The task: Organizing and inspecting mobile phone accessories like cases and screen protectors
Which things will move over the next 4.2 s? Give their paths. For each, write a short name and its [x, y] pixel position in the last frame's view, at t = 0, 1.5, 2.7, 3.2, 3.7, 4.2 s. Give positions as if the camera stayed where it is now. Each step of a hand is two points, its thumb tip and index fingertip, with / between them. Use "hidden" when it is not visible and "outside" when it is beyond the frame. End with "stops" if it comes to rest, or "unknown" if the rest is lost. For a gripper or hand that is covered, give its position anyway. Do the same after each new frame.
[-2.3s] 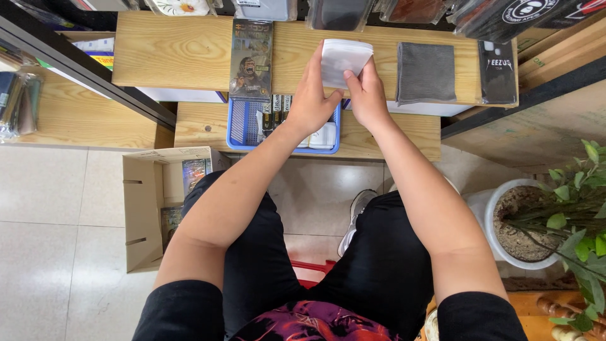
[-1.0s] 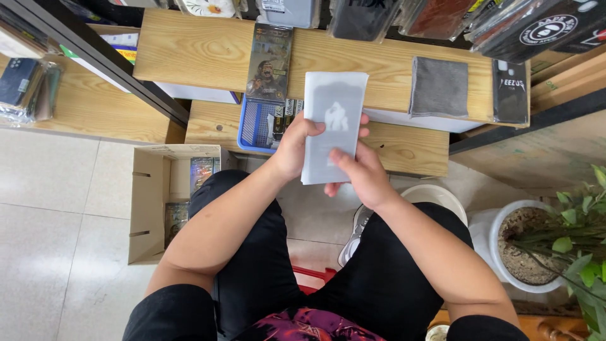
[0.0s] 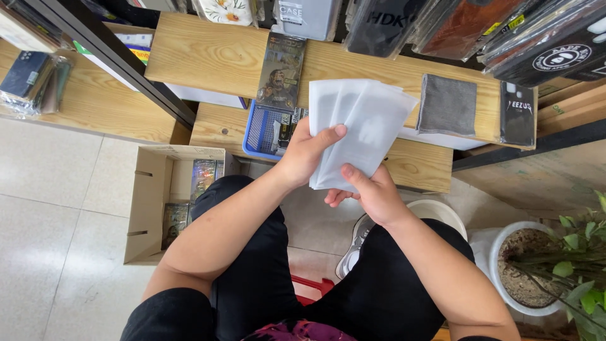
stack of white-sleeved screen protectors: [357, 133] [365, 125] [366, 119] [370, 116] stops
left hand: [340, 131]/[353, 121] [336, 119]/[347, 121] [331, 104]/[339, 119] [321, 102]/[334, 110] [318, 98]/[334, 102] [321, 104]/[326, 118]
right hand: [342, 165]/[331, 175] [351, 157]/[338, 165] [359, 153]/[344, 159] [363, 150]/[348, 155] stops

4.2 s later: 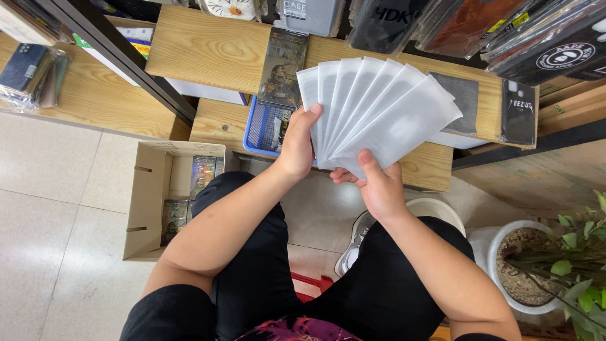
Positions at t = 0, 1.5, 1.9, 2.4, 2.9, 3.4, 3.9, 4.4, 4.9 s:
stack of white-sleeved screen protectors: [374, 116] [361, 115] [372, 70] [371, 79] [373, 82] [359, 92] [391, 118] [407, 118] [341, 194]
dark holographic screen protector box: [283, 67] [283, 67] [283, 67] [283, 67] [283, 67] [283, 67] [302, 72] [353, 117] [339, 152]
left hand: [325, 100]/[329, 115] [372, 138]/[351, 101] [365, 89]/[356, 65] [369, 87]/[360, 56] [373, 99]/[360, 62] [388, 113]/[346, 76] [315, 108]/[291, 72] [328, 168]/[347, 107] [319, 178]/[352, 118]
right hand: [364, 147]/[347, 155] [348, 146]/[349, 151] [363, 91]/[373, 75] [360, 90]/[386, 71] [359, 94]/[376, 75] [349, 121]/[354, 127] [369, 122]/[378, 130] [383, 128]/[388, 122] [346, 186]/[345, 173]

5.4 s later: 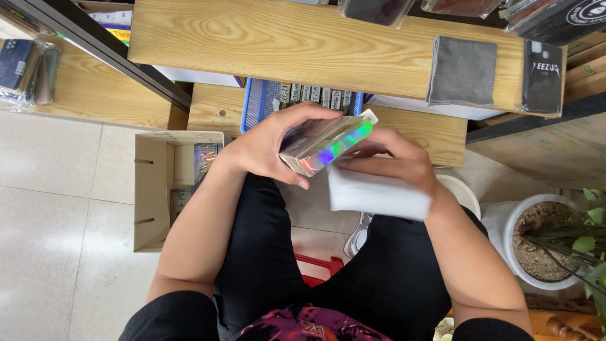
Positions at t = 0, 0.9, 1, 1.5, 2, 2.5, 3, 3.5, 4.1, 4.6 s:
stack of white-sleeved screen protectors: [377, 191] [470, 154] [468, 154] [456, 154] [439, 126] [406, 138] [381, 153] [367, 158] hidden hidden
dark holographic screen protector box: [322, 144] [333, 170] [334, 169] [331, 165] [330, 178] [339, 180] [333, 175] [343, 171] [348, 161] [342, 150]
left hand: [307, 192]/[336, 115] [329, 199]/[352, 157] [326, 197]/[347, 163] [331, 187]/[345, 155] [333, 189]/[345, 174] [341, 192]/[365, 166] [330, 196]/[353, 167] [332, 199]/[357, 160] [334, 194]/[358, 152] [339, 138]/[356, 118]
right hand: [354, 184]/[348, 163] [434, 175]/[431, 137] [431, 174]/[428, 134] [412, 170]/[407, 136] [398, 155]/[386, 124] [375, 170]/[378, 106] [373, 174]/[377, 151] [372, 171]/[386, 142] [357, 174]/[366, 146] [368, 133]/[390, 99]

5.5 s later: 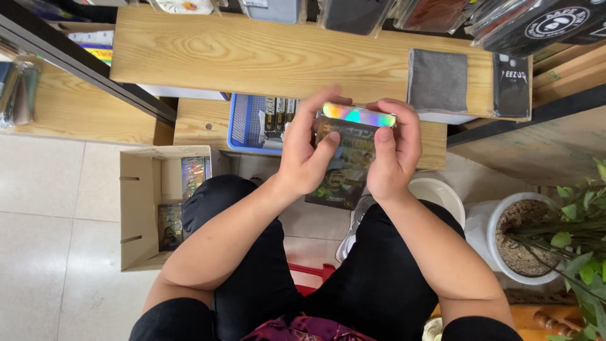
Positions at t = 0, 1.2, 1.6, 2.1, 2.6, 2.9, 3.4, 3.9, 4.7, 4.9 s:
dark holographic screen protector box: [346, 157] [336, 174] [338, 129] [317, 127] [315, 138] [326, 159] [320, 169] [316, 172] [316, 169] [313, 174]
folded gray cleaning cloth: [438, 81] [438, 81] [438, 81] [434, 86] [451, 102] [360, 157] [346, 158] stops
left hand: [330, 131]/[332, 90] [321, 121]/[338, 132] [354, 155]/[344, 93] [332, 157]/[308, 90] [321, 186]/[317, 118] [348, 196]/[334, 126] [344, 198]/[336, 140] [340, 194]/[335, 147] [340, 189]/[335, 136] [342, 193]/[335, 141]
right hand: [384, 128]/[381, 102] [359, 136]/[356, 130] [356, 123]/[358, 113] [441, 93]/[439, 110] [451, 84]/[475, 79] [345, 186]/[363, 170] [362, 214]/[335, 164] [356, 217]/[332, 169] [357, 208]/[333, 162] [365, 209]/[333, 169]

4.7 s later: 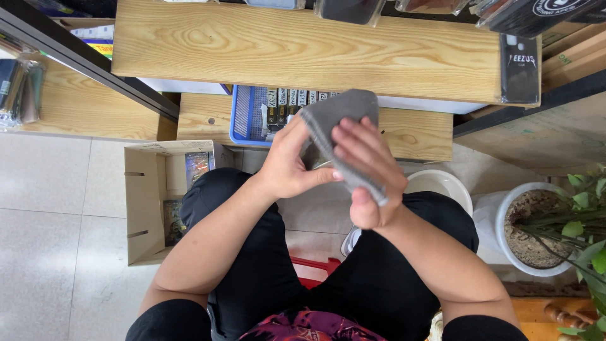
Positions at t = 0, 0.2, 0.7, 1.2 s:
dark holographic screen protector box: [316, 155] [313, 160] [327, 131] [315, 123]
folded gray cleaning cloth: [344, 140] [343, 143] [381, 106] [439, 65]
left hand: [342, 175]/[336, 121] [343, 180]/[335, 126] [341, 167]/[328, 106] [331, 143]/[313, 96]
right hand: [358, 193]/[333, 147] [367, 194]/[334, 154] [409, 73]/[388, 83] [466, 62]/[451, 56]

